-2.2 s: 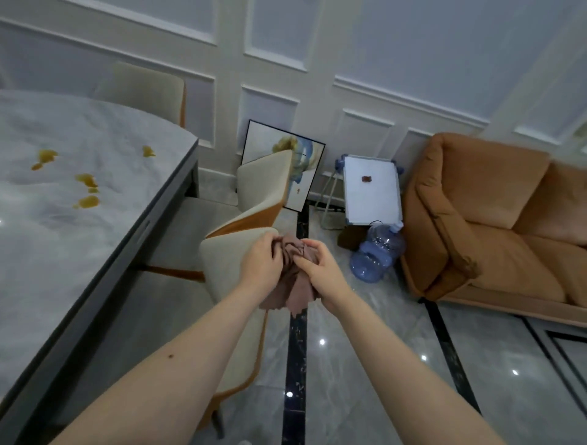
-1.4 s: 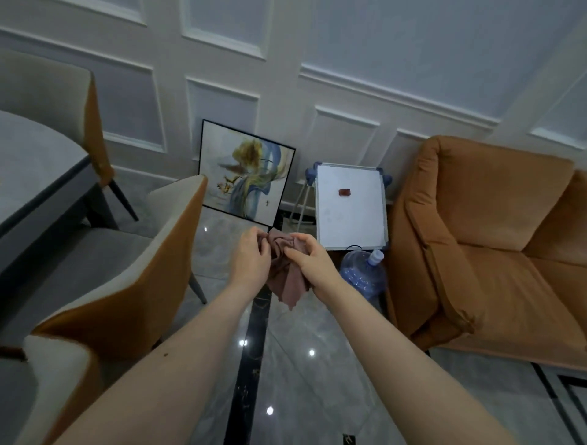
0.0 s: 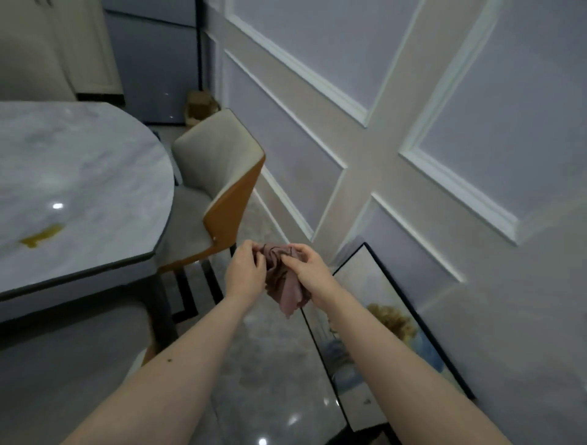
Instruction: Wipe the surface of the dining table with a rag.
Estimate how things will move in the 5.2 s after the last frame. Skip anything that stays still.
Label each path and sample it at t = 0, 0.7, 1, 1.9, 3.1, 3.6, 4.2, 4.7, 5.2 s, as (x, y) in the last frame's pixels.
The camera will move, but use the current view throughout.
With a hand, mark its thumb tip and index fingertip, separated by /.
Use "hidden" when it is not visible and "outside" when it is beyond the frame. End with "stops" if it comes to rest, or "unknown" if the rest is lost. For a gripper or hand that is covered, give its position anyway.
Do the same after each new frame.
mauve cloth rag: (285, 277) (167, 190) (132, 175) (12, 177) outside outside outside outside outside
left hand: (259, 252)/(262, 254) (133, 181)/(136, 181) (96, 171)/(99, 168) outside (2, 198)/outside outside outside outside outside
right hand: (281, 255)/(282, 249) (159, 174)/(157, 174) (121, 160)/(119, 161) outside/(2, 151) outside outside outside outside outside

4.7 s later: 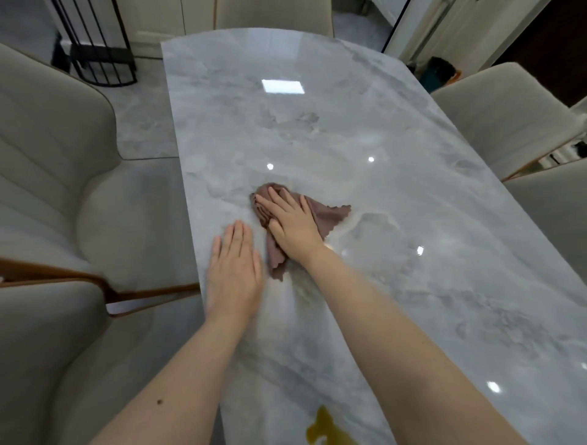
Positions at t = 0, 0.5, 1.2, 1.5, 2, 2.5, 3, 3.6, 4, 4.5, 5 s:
mauve cloth rag: (292, 220) (331, 295) (296, 230) (283, 272) (323, 289) (366, 346) (398, 418) outside outside outside outside
left hand: (254, 250)/(241, 228) (252, 249)/(239, 221) (227, 259)/(214, 237) (224, 257)/(213, 238) (222, 258)/(214, 237) (262, 355)/(258, 323) (254, 442)/(239, 381) (254, 437)/(237, 380) outside/(244, 413) outside/(238, 435) outside/(236, 425)
right hand: (272, 220)/(258, 196) (334, 277)/(317, 247) (277, 216)/(273, 193) (259, 267)/(245, 244) (301, 275)/(300, 247) (340, 326)/(341, 294) (372, 392)/(373, 353) (357, 426)/(359, 381) outside outside outside

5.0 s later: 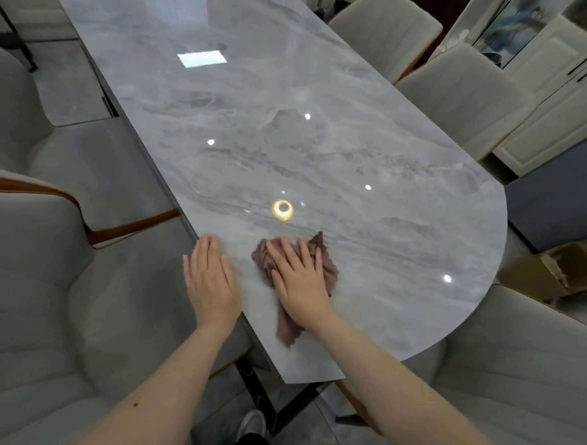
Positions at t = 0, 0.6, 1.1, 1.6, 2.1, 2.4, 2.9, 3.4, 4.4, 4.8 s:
mauve cloth rag: (295, 275) (246, 259) (378, 291) (321, 352) (311, 388) (315, 379) (165, 414) hidden hidden outside
left hand: (220, 256)/(209, 238) (196, 247)/(189, 224) (242, 271)/(224, 245) (264, 324)/(266, 317) (281, 324)/(294, 314) (279, 304)/(286, 297) (65, 335)/(68, 351) unknown
right hand: (274, 274)/(269, 252) (223, 253)/(217, 230) (364, 274)/(370, 252) (302, 345)/(298, 315) (309, 358)/(317, 352) (312, 339)/(314, 332) (160, 364)/(162, 347) unknown

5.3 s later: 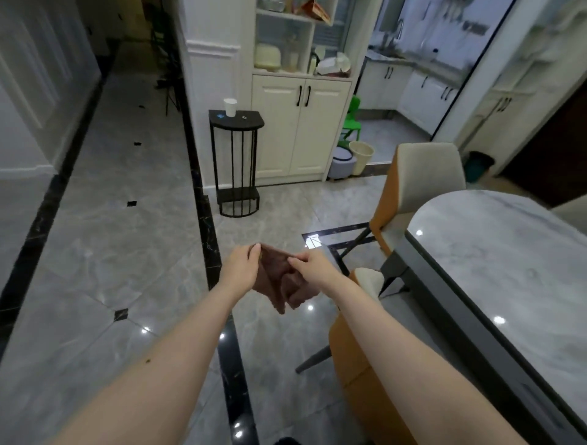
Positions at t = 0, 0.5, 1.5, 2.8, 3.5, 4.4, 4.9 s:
mauve cloth rag: (283, 278) (285, 199) (323, 129) (396, 109) (451, 121) (533, 140) outside
left hand: (256, 241)/(261, 254) (279, 161)/(278, 178) (313, 110)/(315, 117) (405, 103)/(406, 106) (459, 117)/(456, 116) (540, 141)/(536, 141) outside
right hand: (292, 258)/(286, 269) (302, 173)/(300, 185) (334, 123)/(337, 125) (399, 105)/(403, 105) (460, 119)/(459, 117) (547, 135)/(546, 134) outside

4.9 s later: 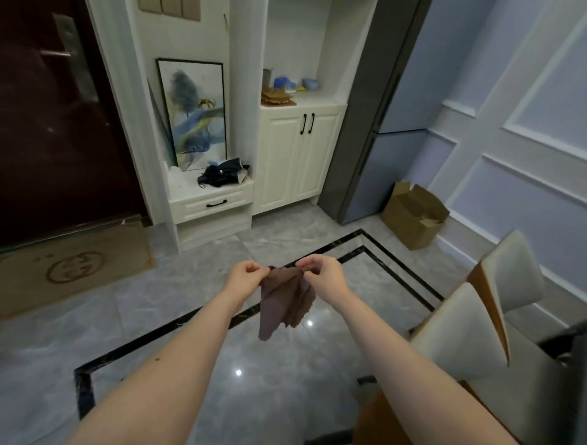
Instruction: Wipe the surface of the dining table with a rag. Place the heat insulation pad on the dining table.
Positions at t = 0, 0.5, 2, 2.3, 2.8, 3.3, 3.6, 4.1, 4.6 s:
mauve cloth rag: (284, 298) (316, 217) (343, 107) (341, 93) (335, 94) (332, 100) stops
left hand: (268, 271)/(267, 277) (303, 183)/(309, 180) (339, 84)/(339, 87) (337, 70)/(338, 72) (329, 64)/(328, 66) (325, 77)/(324, 78) (330, 91)/(328, 92) (332, 98)/(330, 99) (309, 89)/(307, 90)
right hand: (310, 275)/(298, 267) (339, 190)/(330, 187) (357, 88)/(352, 89) (355, 72)/(350, 72) (344, 66)/(341, 67) (339, 78)/(337, 80) (342, 97)/(341, 95) (343, 97)/(340, 98) (317, 92)/(314, 91)

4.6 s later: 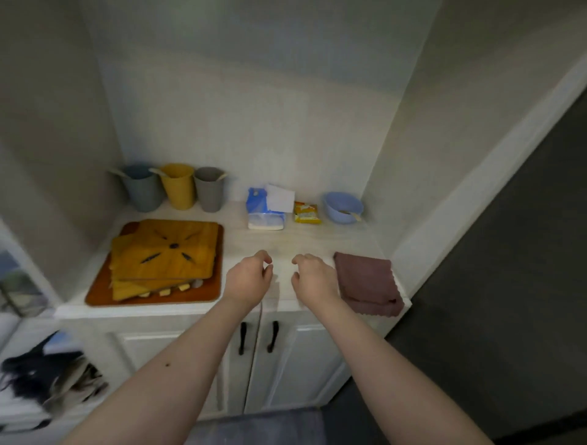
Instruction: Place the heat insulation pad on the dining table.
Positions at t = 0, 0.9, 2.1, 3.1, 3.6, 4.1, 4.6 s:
stack of wooden heat insulation pads: (161, 260) (180, 259) (189, 269) (108, 348) outside hidden hidden
left hand: (270, 261)/(269, 258) (128, 262)/(103, 257) (121, 259)/(127, 284) outside/(26, 417) unknown
right hand: (300, 270)/(295, 261) (179, 262)/(210, 246) (202, 268)/(219, 246) (121, 364)/(148, 310) outside unknown

